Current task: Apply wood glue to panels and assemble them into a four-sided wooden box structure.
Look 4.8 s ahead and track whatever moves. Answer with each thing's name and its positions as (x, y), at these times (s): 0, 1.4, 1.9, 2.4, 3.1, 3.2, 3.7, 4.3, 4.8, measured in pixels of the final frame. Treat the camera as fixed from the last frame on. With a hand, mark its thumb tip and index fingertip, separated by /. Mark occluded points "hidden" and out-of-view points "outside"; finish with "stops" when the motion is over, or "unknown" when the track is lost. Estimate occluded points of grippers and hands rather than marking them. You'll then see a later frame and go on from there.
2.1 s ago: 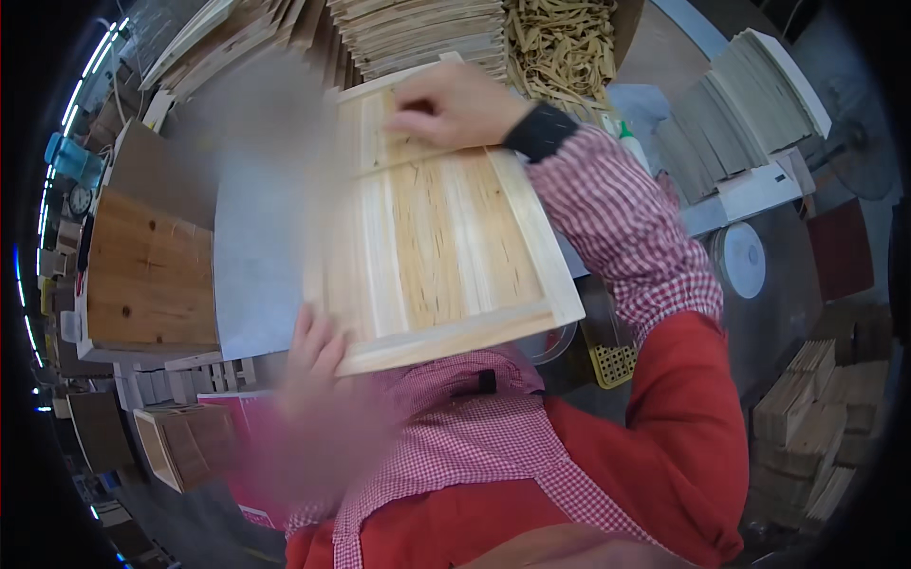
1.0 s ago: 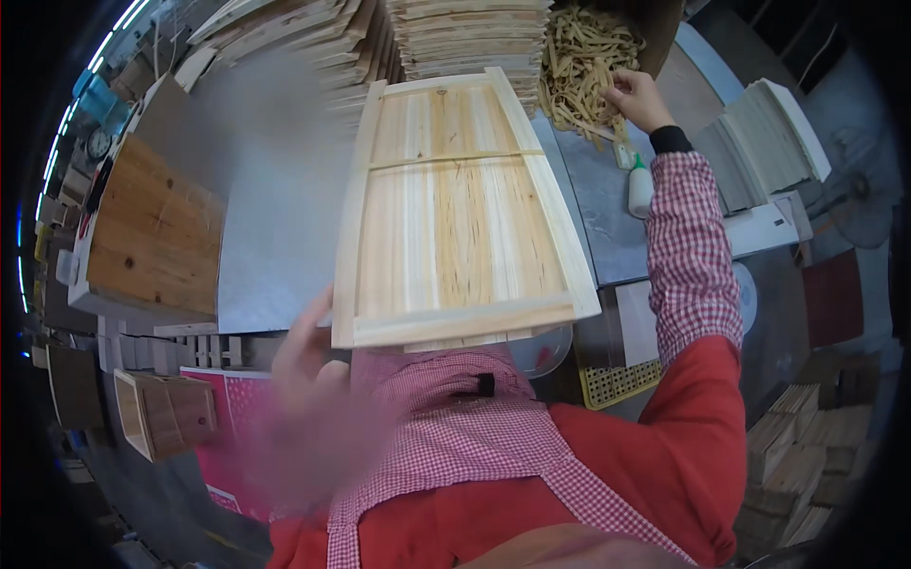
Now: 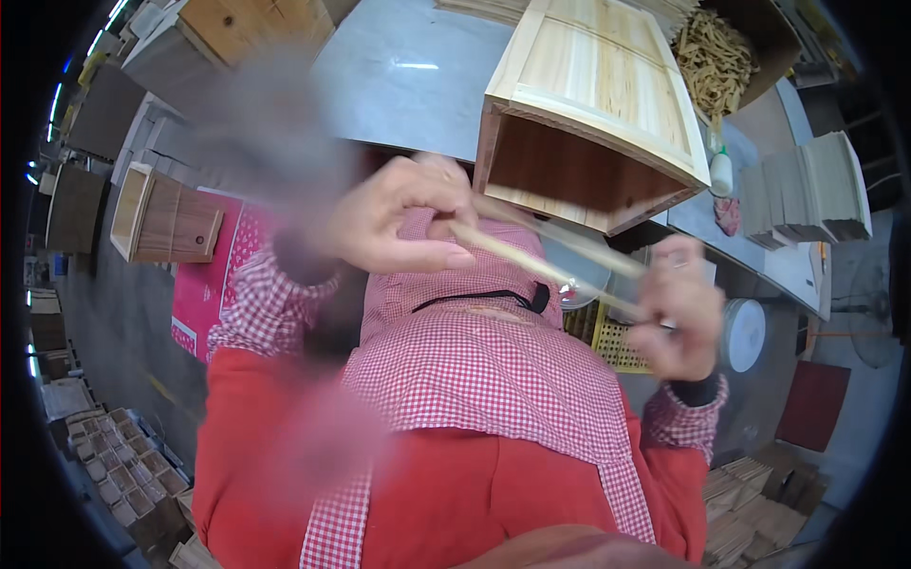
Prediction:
wooden box: (591, 121) (591, 121) (575, 108) (553, 38) (528, 46) (524, 38) (497, 27) (483, 28) (511, 38)
tan rubber band: (555, 256) (579, 164) (579, 164) hidden hidden hidden hidden hidden hidden
pink rag: (727, 215) (727, 215) (727, 215) (727, 215) (727, 215) (727, 215) (676, 213) (610, 87) (714, 214)
left hand: (459, 257)/(457, 245) (494, 1)/(498, 18) (557, 10)/(541, 34) outside (444, 23)/(426, 32) (443, 31)/(418, 33) (424, 21)/(417, 46) (414, 27)/(403, 53) (450, 16)/(429, 10)
right hand: (629, 313)/(642, 317) (705, 101)/(693, 103) (648, 46)/(647, 70) (680, 2)/outside (595, 66)/(641, 38) (598, 82)/(632, 51) (675, 224)/(676, 212) (607, 99)/(610, 96) (713, 214)/(720, 209)

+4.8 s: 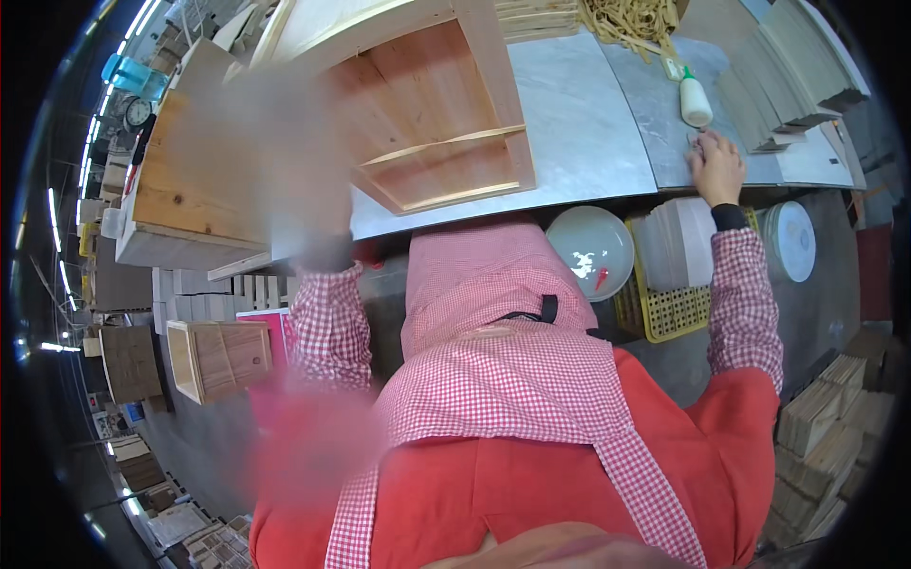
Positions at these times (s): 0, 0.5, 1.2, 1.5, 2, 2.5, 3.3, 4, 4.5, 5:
wooden box: (399, 100) (413, 92) (416, 93) (362, 116) (407, 100) (432, 81) (416, 65) (349, 137) (363, 126) (386, 84)
tan rubber band: (441, 144) (418, 153) (418, 148) (418, 148) (380, 161) (396, 166) hidden hidden hidden hidden
pink rag: (697, 149) (705, 165) (705, 165) (705, 165) (705, 165) hidden hidden (717, 176) (672, 200) (478, 116)
left hand: (320, 135)/(308, 130) outside outside outside (361, 122)/(377, 134) (391, 135)/(395, 155) (313, 99)/(357, 109) (305, 41)/(333, 18) (316, 5)/outside (384, 91)/(351, 50)
right hand: (698, 148)/(703, 138) (490, 74)/(490, 96) (537, 109)/(551, 128) outside outside outside/(632, 3) (583, 34)/(578, 37) (707, 182)/(716, 169) (669, 217)/(677, 206) (497, 123)/(487, 114)

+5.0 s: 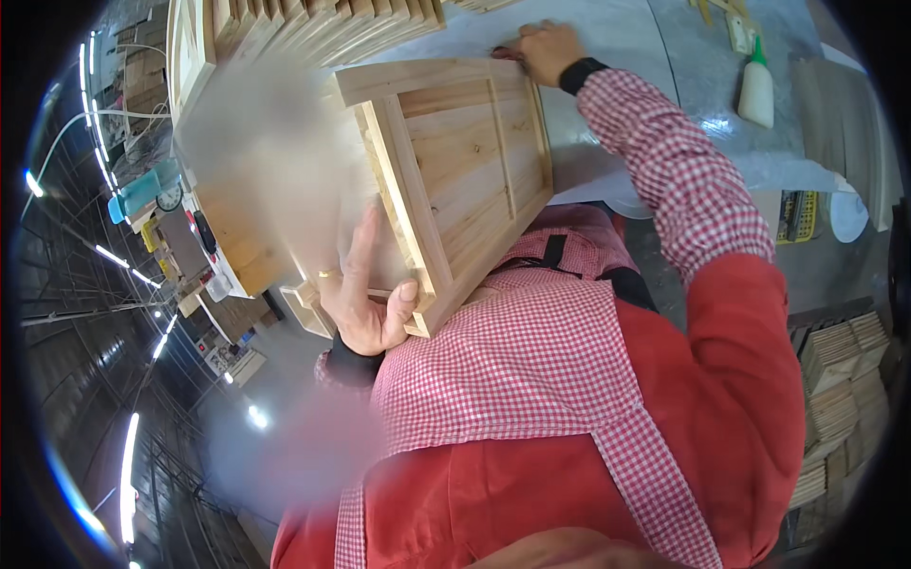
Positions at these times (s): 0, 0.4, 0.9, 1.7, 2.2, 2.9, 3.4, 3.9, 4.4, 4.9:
wooden box: (406, 185) (384, 195) (361, 198) (399, 163) (372, 160) (429, 136) (428, 134) (419, 150) (416, 161) (410, 129)
pink rag: (507, 55) (681, 117) (741, 150) stops
left hand: (418, 290)/(367, 208) (416, 265)/(385, 200) (223, 192)/(234, 158) (261, 110)/(300, 90) (256, 167)/(276, 146) (276, 98)/(310, 79) (263, 119)/(296, 98) (251, 155)/(281, 133) (252, 166)/(280, 142) (247, 146)/(239, 124)
right hand: (529, 57)/(517, 46) (687, 130)/(686, 104) (584, 49)/(583, 22) (408, 6)/(443, 12) (469, 141)/(475, 134) outside/(445, 20) (398, 5)/(425, 15) outside (703, 2)/outside outside

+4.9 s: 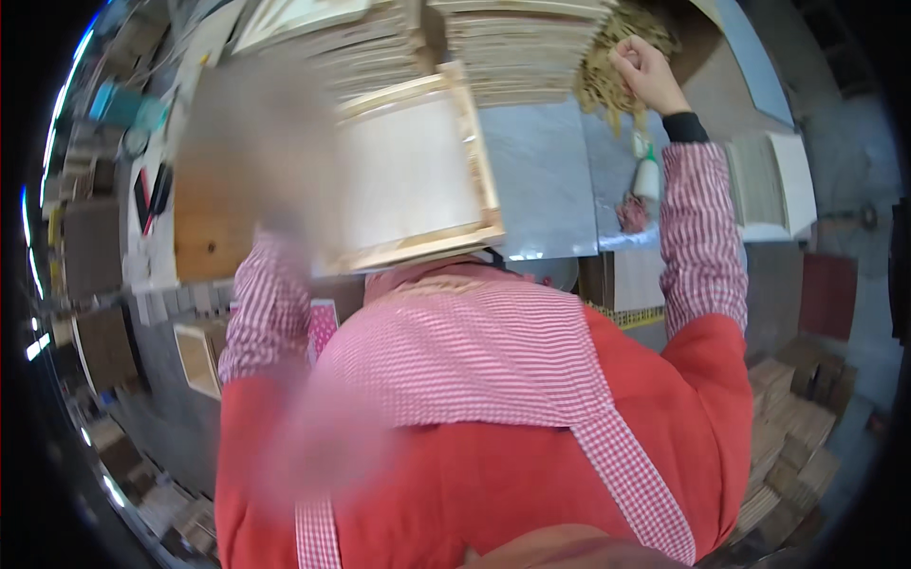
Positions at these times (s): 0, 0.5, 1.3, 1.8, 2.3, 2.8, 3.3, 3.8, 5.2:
wooden box: (399, 171) (416, 179) (416, 179) (416, 179) (416, 179) (437, 207) (431, 200) (424, 189) (507, 145)
tan rubber band: (621, 71) (381, 193) (402, 221) (400, 243) (404, 253) (404, 253) hidden hidden hidden
left hand: (307, 101)/(303, 83) (353, 234)/(346, 225) (345, 272)/(323, 252) (331, 261)/(324, 237) (296, 231)/(289, 191) (357, 176)/(350, 146) (355, 87)/(383, 87) (332, 137)/(351, 117) (368, 165)/(392, 165)
right hand: (612, 57)/(618, 65) (452, 188)/(473, 172) (528, 221)/(552, 203) (507, 215)/(504, 196) (509, 236)/(517, 206) (529, 178)/(544, 156) (469, 190)/(487, 173) (501, 121)/(504, 97) (587, 169)/(592, 161)

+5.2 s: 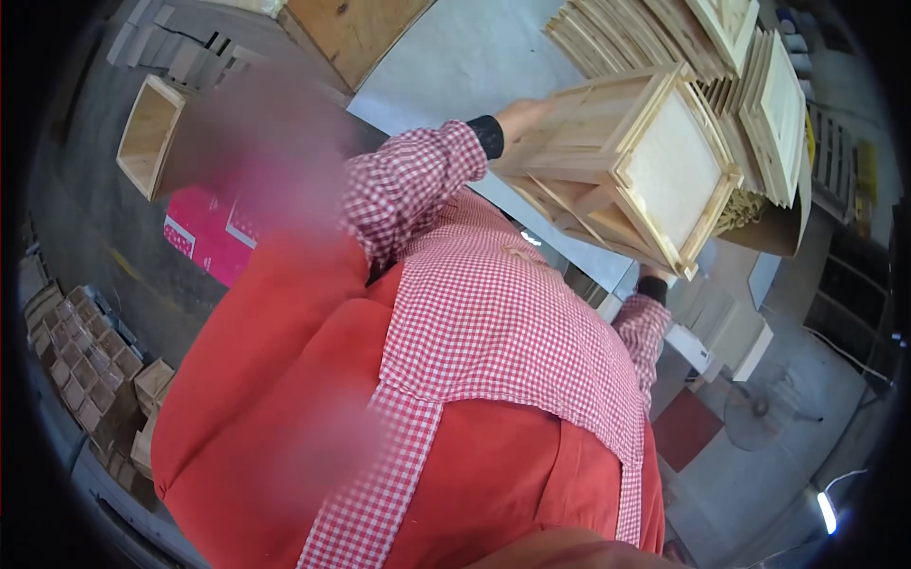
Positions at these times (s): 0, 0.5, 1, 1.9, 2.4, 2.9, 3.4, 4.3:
wooden box: (626, 171) (660, 184) (663, 167) (635, 106) (658, 105) (637, 99) (628, 107) (650, 127)
left hand: (561, 95)/(560, 108) (635, 88)/(632, 115) (678, 46)/(688, 75) (678, 123)/(719, 94) (657, 198)/(698, 177) (706, 136)/(722, 106) (705, 72)/(706, 43) (665, 40)/(661, 50)
right hand: (650, 230)/(651, 225) (674, 268)/(671, 245) (707, 260)/(704, 227) (699, 174)/(680, 158) (704, 148)/(684, 144) (722, 137)/(721, 127) (719, 147)/(725, 123) (682, 54)/(679, 32)

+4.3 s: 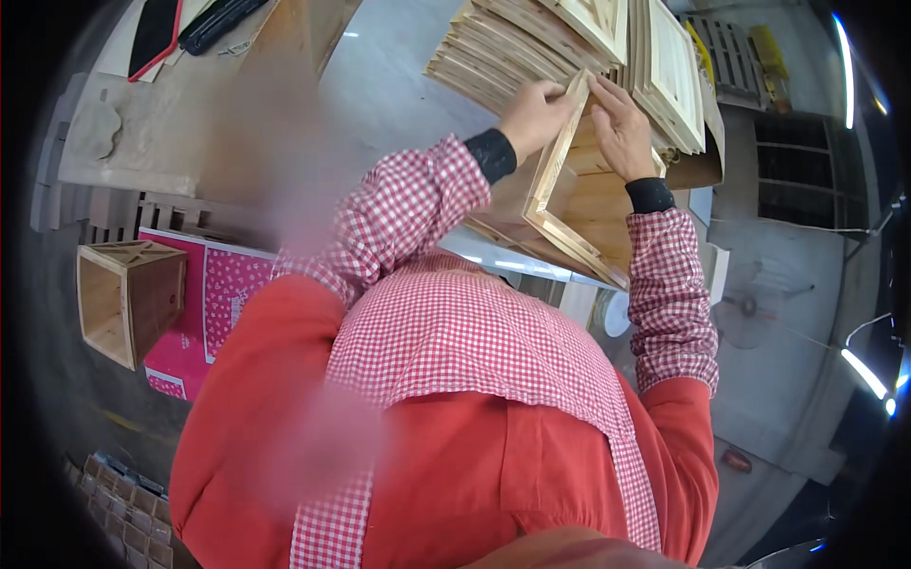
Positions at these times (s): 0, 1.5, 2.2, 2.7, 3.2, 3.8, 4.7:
wooden box: (576, 192) (566, 188) (569, 200) (573, 201) (325, 477) (151, 427) (167, 385)
left hand: (580, 102)/(574, 105) (600, 118)/(581, 102) (435, 214)/(437, 209) (570, 133)/(538, 113) (294, 472)/(279, 450) (168, 414)/(163, 408) (260, 327)/(263, 320)
right hand: (600, 109)/(593, 81) (564, 226)/(556, 192) (561, 202)/(552, 176) (645, 191)/(634, 176) (434, 349)/(390, 308) (358, 272)/(354, 255) (445, 329)/(447, 324)

